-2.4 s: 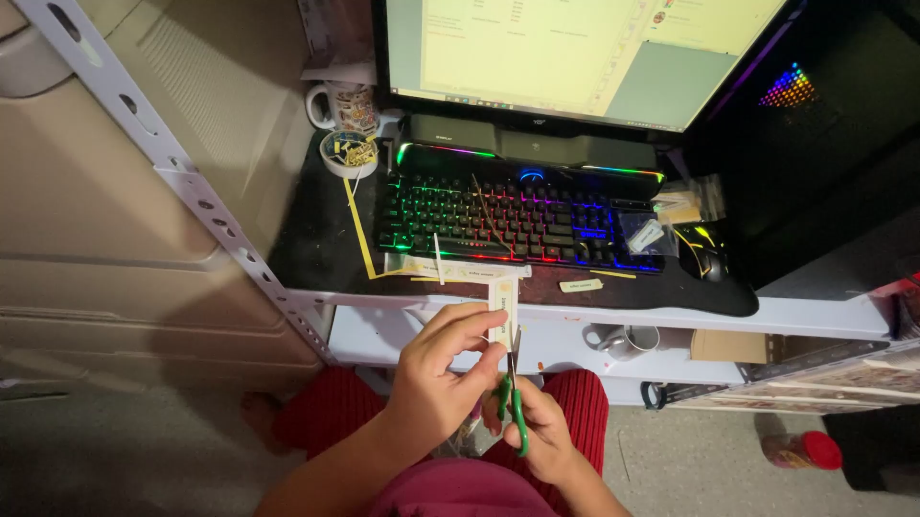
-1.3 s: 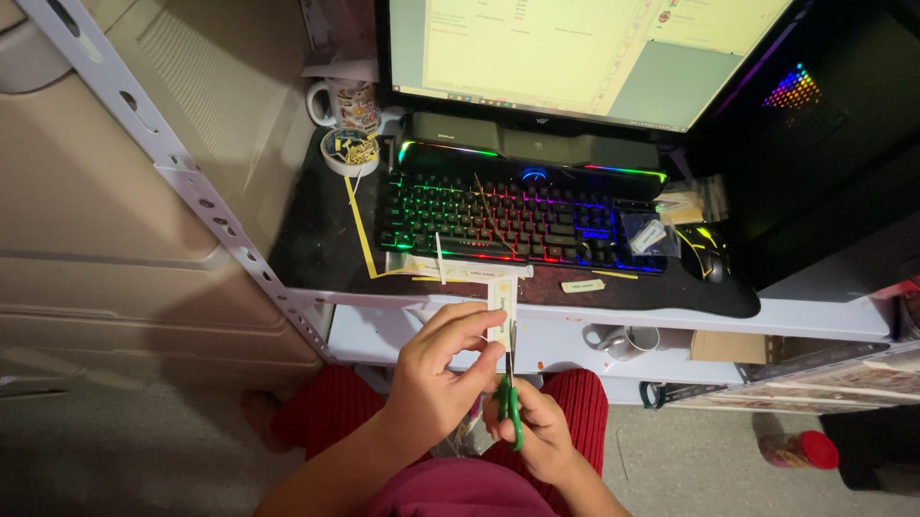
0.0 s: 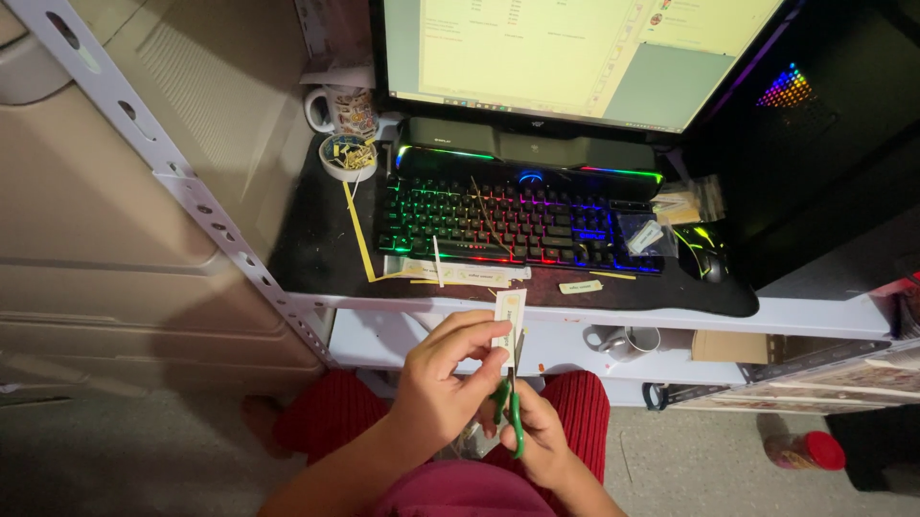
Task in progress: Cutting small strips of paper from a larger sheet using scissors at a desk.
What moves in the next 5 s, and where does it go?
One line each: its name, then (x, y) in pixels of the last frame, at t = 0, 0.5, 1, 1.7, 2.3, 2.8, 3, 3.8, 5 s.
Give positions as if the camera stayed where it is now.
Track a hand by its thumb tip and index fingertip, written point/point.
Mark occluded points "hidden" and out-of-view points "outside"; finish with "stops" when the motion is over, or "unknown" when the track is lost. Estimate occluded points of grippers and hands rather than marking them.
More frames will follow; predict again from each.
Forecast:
green-handled scissors: (512, 386) (513, 386) (512, 384) (510, 386) (511, 385) (515, 383) (515, 382) (581, 350) (506, 391)
small printed paper label: (507, 326) (510, 334) (509, 334) (506, 349) (505, 349) (507, 358) (507, 357) (501, 367) (498, 318)
left hand: (499, 352)/(506, 329) (501, 356)/(510, 335) (500, 357)/(507, 334) (500, 356)/(508, 331) (499, 356)/(507, 332) (501, 363)/(511, 338) (502, 363)/(510, 337) (494, 360)/(505, 355) (490, 342)/(498, 322)
right hand: (506, 434)/(487, 409) (505, 427)/(486, 398) (503, 424)/(488, 399) (497, 428)/(486, 400) (498, 422)/(485, 399) (501, 422)/(487, 389) (502, 419)/(485, 389) (525, 375)/(552, 322) (501, 444)/(478, 393)

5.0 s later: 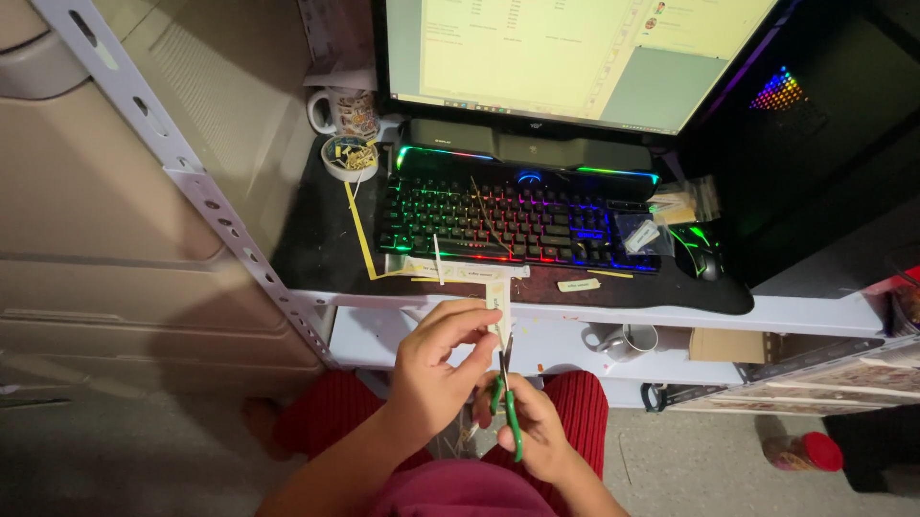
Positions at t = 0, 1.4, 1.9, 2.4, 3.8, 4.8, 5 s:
small printed paper label: (499, 312) (497, 314) (498, 313) (496, 312) (504, 334) (505, 344) (504, 344)
left hand: (491, 335)/(498, 316) (488, 337)/(498, 317) (489, 335)/(499, 316) (488, 337)/(496, 315) (497, 346)/(504, 325) (499, 353)/(505, 332) (498, 354)/(505, 332)
right hand: (502, 435)/(479, 388) (499, 425)/(481, 383) (495, 420)/(481, 383) (494, 418)/(481, 385) stops

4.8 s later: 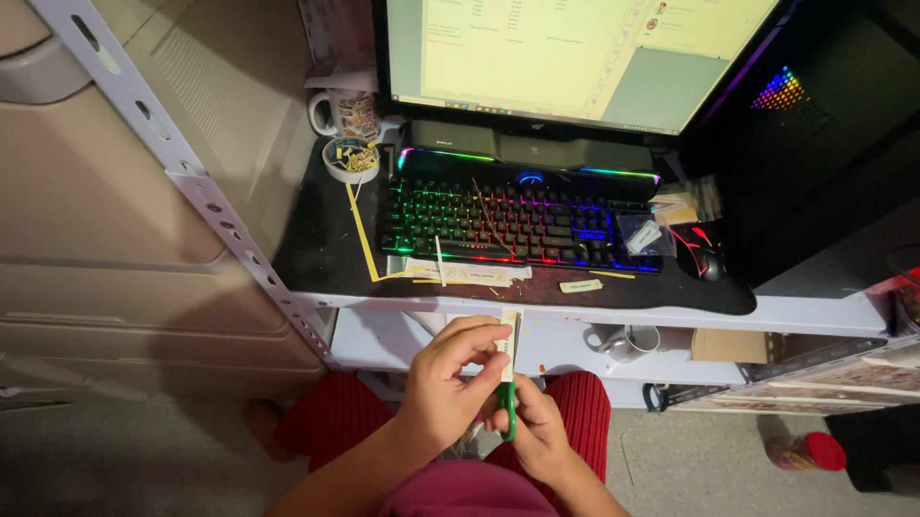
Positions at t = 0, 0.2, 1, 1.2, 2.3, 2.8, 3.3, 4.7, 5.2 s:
green-handled scissors: (510, 379) (511, 378) (513, 378) (518, 370) (580, 335) (588, 350) (506, 393) (504, 381) (504, 380)
small printed paper label: (507, 346) (506, 346) (508, 349) (510, 351) (507, 366) (487, 358) (467, 346) stops
left hand: (501, 355)/(508, 333) (501, 356)/(508, 334) (501, 361)/(509, 338) (501, 363)/(509, 341) (492, 377)/(499, 344) (506, 364)/(499, 375) (485, 349)/(490, 340) stops
right hand: (500, 417)/(486, 381) (499, 414)/(485, 381) (499, 414)/(488, 374) (505, 407)/(493, 383) (539, 356)/(572, 311) (527, 365)/(576, 324) (505, 450)/(475, 392) (504, 428)/(476, 389) (504, 425)/(475, 389)

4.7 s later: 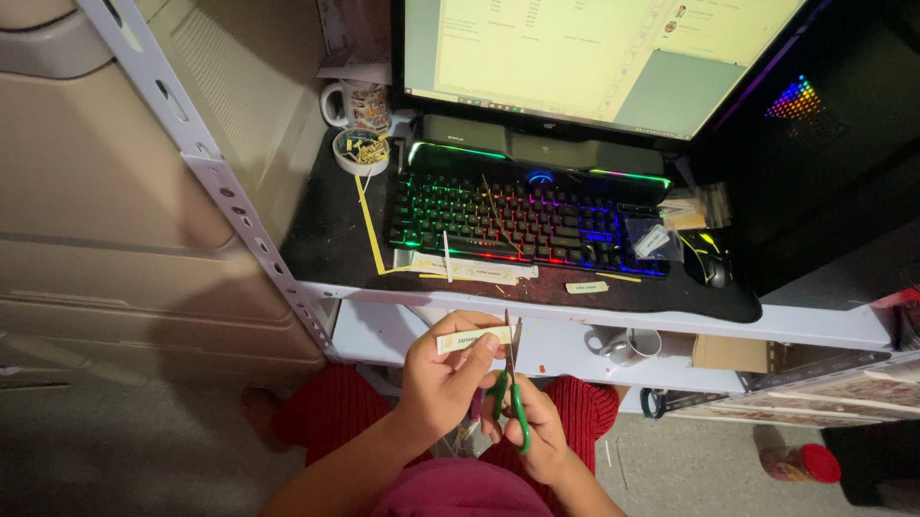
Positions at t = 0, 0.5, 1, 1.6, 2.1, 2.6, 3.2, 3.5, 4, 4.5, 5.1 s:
green-handled scissors: (510, 378) (510, 377) (509, 377) (510, 378) (508, 379) (509, 378) (508, 378) (513, 378) (562, 347) (581, 334) (526, 373)
small printed paper label: (474, 339) (474, 338) (474, 337) (475, 339) (473, 340) (472, 339) (473, 334) (468, 328) (494, 352) (502, 368) (476, 332)
left hand: (491, 341)/(496, 334) (490, 341)/(495, 334) (490, 340)/(495, 332) (491, 342)/(495, 336) (489, 341)/(494, 333) (489, 341)/(494, 333) (490, 338)/(498, 326) (493, 337)/(484, 330) (489, 357)/(474, 376) (521, 413)/(521, 372) (489, 337)/(503, 330)
right hand: (509, 425)/(481, 386) (510, 422)/(480, 385) (508, 420)/(480, 384) (509, 423)/(481, 389) (506, 422)/(480, 388) (504, 422)/(480, 389) (502, 422)/(481, 390) (518, 425)/(483, 388) (516, 380)/(536, 324) (533, 358)/(575, 315) (518, 427)/(490, 375)

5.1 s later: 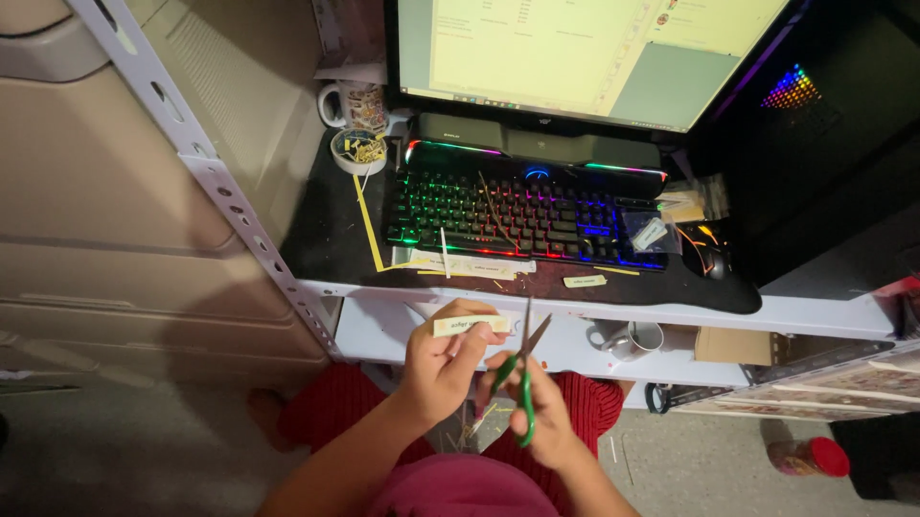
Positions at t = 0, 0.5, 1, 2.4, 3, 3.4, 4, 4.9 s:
green-handled scissors: (522, 365) (506, 373) (504, 369) (503, 370) (501, 369) (502, 369) (507, 371) (511, 374)
left hand: (484, 329)/(498, 322) (482, 326)/(492, 336) (478, 325)/(488, 334) (482, 328)/(491, 338) (480, 327)/(489, 337) (481, 327)/(490, 338) (486, 329)/(494, 324) (495, 341)/(499, 341)
right hand: (514, 417)/(486, 368) (499, 420)/(477, 379) (496, 415)/(477, 373) (495, 416)/(475, 376) (495, 411)/(473, 373) (495, 410)/(476, 376) (505, 416)/(477, 381) (504, 419)/(483, 384)

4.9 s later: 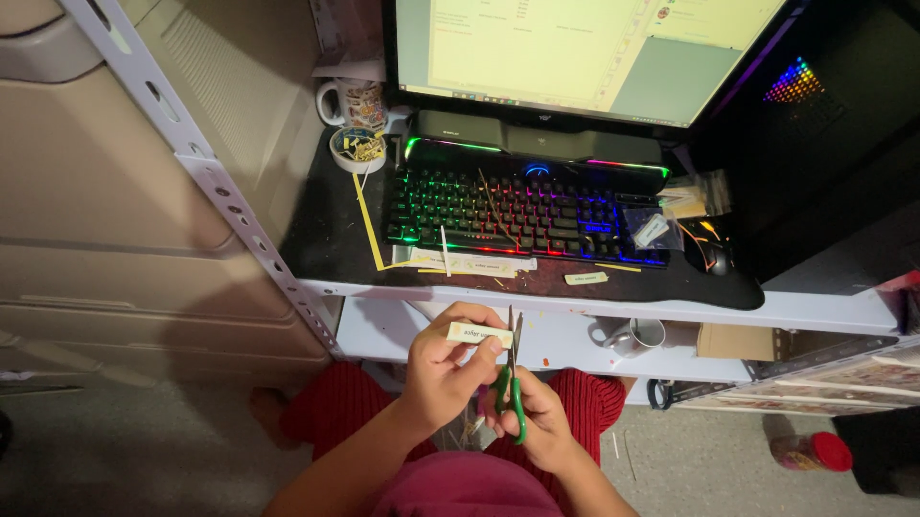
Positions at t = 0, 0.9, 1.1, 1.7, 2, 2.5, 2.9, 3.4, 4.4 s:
green-handled scissors: (512, 373) (510, 372) (510, 371) (509, 374) (508, 375) (507, 378) (507, 379) (507, 380) (588, 341)
left hand: (496, 340)/(500, 340) (491, 335)/(496, 338) (491, 335)/(495, 333) (488, 335)/(492, 330) (485, 332)/(484, 345) (483, 330)/(480, 345) (483, 333)/(474, 350) (484, 334)/(473, 350) (504, 349)/(500, 345)
right hand: (505, 418)/(484, 383) (506, 416)/(484, 384) (507, 416)/(484, 383) (502, 416)/(482, 385) (499, 417)/(482, 387) (497, 420)/(481, 389) (505, 425)/(480, 391) (497, 423)/(483, 391) (521, 360)/(573, 314)

